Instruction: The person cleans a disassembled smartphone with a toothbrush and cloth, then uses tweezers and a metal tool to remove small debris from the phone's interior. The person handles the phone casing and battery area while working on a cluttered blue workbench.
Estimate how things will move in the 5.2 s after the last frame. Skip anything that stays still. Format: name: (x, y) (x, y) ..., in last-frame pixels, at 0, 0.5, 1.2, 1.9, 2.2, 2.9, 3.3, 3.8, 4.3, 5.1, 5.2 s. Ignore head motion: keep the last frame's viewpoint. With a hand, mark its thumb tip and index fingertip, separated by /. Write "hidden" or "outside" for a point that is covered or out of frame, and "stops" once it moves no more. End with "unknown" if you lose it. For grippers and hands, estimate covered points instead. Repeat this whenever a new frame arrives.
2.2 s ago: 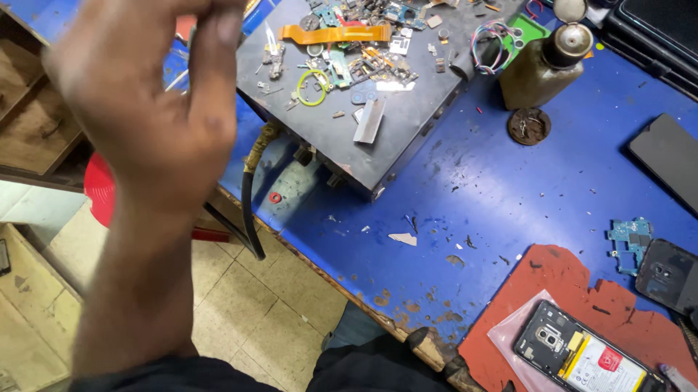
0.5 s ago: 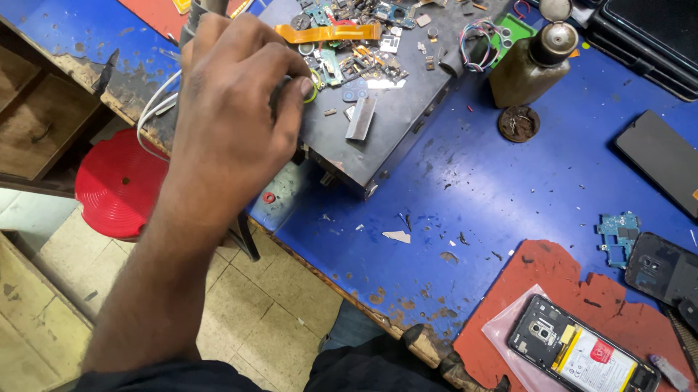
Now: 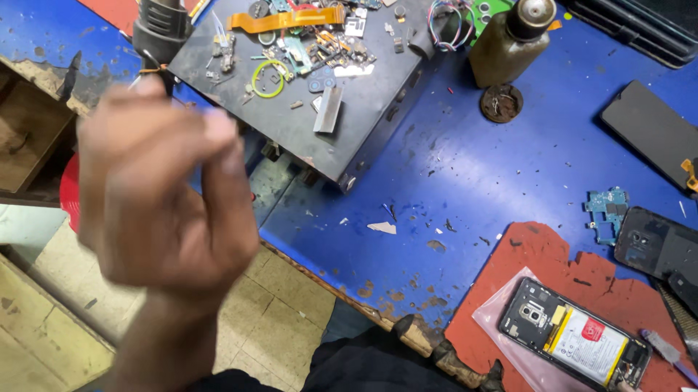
small flat metal blade: hidden hidden outside outside outside outside (594, 391) (591, 375) (594, 371) stops
tiny black phone component: hidden hidden hidden hidden hidden hidden (548, 365) (568, 380) (560, 383) (586, 383) (585, 382)
left hand: (232, 142)/(218, 137) (279, 161)/(263, 149) (360, 250)/(370, 255) (289, 128)/(277, 125) (280, 129)/(281, 132) (396, 280)/(382, 278) (535, 363)/(526, 316) (555, 379)/(542, 320) (544, 377)/(533, 321) (462, 247)/(472, 233) (467, 268)/(478, 262)

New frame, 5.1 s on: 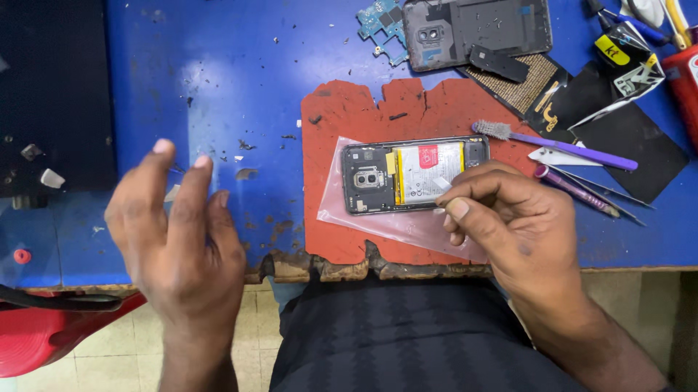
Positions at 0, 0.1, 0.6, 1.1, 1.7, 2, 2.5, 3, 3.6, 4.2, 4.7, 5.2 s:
small flat metal blade: (443, 185) (440, 190) (431, 207) (421, 223) (424, 225) (430, 225) hidden hidden hidden (430, 237) stops
tiny black phone component: (441, 209) (437, 209) (417, 240) (412, 240) (414, 239) (424, 240) (418, 240) (421, 244) hidden hidden hidden hidden
left hand: (222, 182)/(207, 165) (237, 200)/(229, 190) (417, 238)/(405, 233) (421, 233)/(399, 228) (425, 228)/(401, 229) (426, 237)/(408, 232) (409, 241)/(404, 235) (420, 238)/(407, 234) (424, 254)/(414, 236) (425, 269)/(419, 249) stops
right hand: (456, 205)/(448, 201) (449, 210)/(448, 205) (424, 241)/(434, 226) (421, 243)/(429, 229) (423, 246)/(427, 230) (431, 243)/(437, 228) (430, 244)/(434, 229) (426, 249)/(435, 231) (433, 251)/(433, 237) (437, 260)/(436, 248) stops

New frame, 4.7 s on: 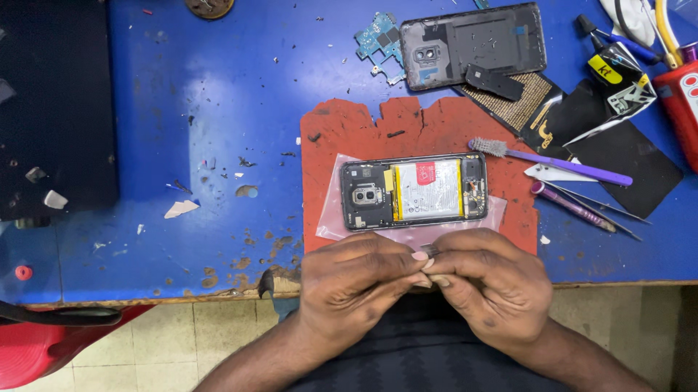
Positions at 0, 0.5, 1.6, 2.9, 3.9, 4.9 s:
small flat metal blade: (430, 250) (427, 251) (429, 233) (445, 231) (446, 231) (512, 214)
left hand: (423, 278)/(418, 259) (424, 278)/(419, 262) (423, 261)/(415, 248) (422, 255)/(417, 247) (406, 262)/(404, 257) (413, 259)/(413, 257)
right hand: (437, 272)/(436, 259) (437, 275)/(433, 260) (440, 254)/(436, 246) (438, 252)/(451, 237) (457, 249)/(452, 239) (440, 258)/(447, 241)

